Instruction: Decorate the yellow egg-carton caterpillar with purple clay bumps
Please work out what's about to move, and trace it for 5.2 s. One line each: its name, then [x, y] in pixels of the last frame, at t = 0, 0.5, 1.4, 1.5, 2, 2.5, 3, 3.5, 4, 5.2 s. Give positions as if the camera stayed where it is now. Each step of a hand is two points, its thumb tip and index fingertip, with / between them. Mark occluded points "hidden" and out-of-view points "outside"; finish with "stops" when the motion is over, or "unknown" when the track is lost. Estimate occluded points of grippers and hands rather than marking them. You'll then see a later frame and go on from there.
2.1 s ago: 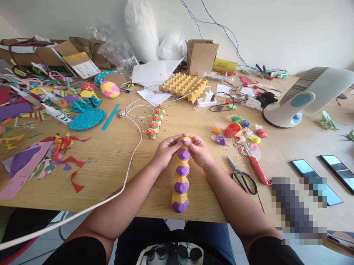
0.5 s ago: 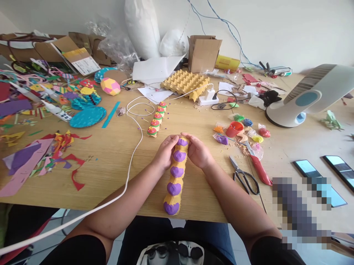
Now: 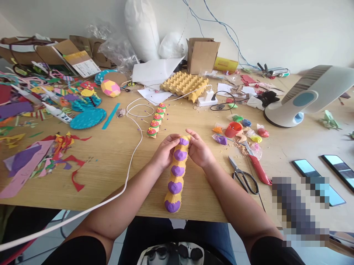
yellow egg-carton caterpillar with purple bumps: [178, 174] [179, 177] [179, 170] [180, 171] [183, 172] [185, 173] stops
right hand: [190, 137]/[188, 131] [190, 138]/[189, 134] [184, 139]/[184, 134] [184, 139]/[184, 134] [184, 140]/[183, 135] [184, 142]/[184, 135] [186, 142]/[185, 134] [187, 140]/[183, 135] [188, 140]/[186, 135] [185, 140]/[186, 139]

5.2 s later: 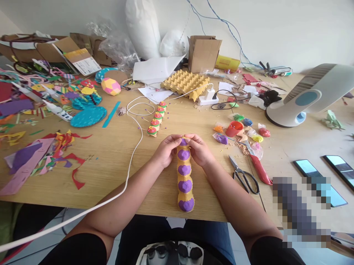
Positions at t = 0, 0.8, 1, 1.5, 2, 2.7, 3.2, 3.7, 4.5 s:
right hand: [186, 139]/[186, 138] [188, 138]/[190, 137] [188, 139]/[190, 139] [187, 138]/[190, 142] [191, 135]/[190, 138] [189, 138]/[188, 138] [184, 145]/[186, 137] [184, 147]/[186, 138] [188, 145]/[186, 136]

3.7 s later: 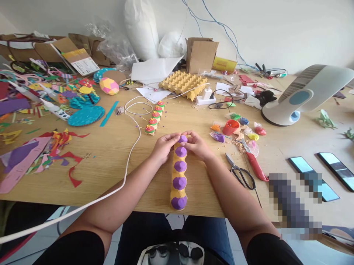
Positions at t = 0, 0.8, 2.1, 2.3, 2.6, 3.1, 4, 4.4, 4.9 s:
right hand: [181, 144]/[183, 136] [185, 142]/[183, 134] [187, 137]/[187, 135] stops

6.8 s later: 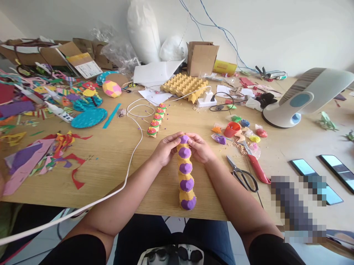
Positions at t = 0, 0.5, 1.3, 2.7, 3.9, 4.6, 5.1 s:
yellow egg-carton caterpillar with purple bumps: [185, 171] [182, 175] [183, 175] [174, 172] [186, 168] stops

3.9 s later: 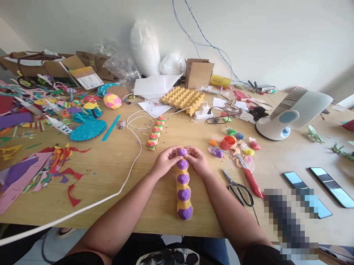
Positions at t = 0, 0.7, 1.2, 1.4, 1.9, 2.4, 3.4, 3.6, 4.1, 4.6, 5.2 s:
left hand: [182, 156]/[181, 147] [181, 157]/[181, 148] [178, 154]/[180, 147] [178, 153]/[180, 148] [180, 155]/[182, 149] [181, 155]/[180, 150] [179, 154]/[179, 151] [179, 154]/[178, 151] [179, 153]/[178, 151] stops

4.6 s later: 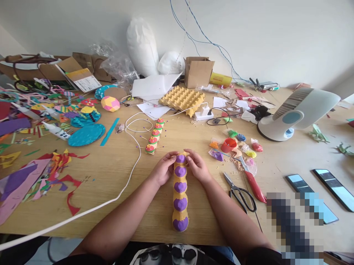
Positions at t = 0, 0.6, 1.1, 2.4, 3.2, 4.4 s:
small bag of purple clay: [217, 155] [217, 155] [217, 155] [217, 155] hidden [191, 166]
left hand: [177, 157]/[177, 153] [176, 156]/[175, 152] [176, 157]/[175, 151] [169, 152]/[171, 150] [175, 156]/[174, 152] [184, 164]/[182, 162]
right hand: [187, 157]/[183, 151] [184, 163]/[178, 155] [193, 156]/[182, 152] [183, 162]/[182, 155] [213, 152]/[211, 154] [190, 166]/[187, 162]

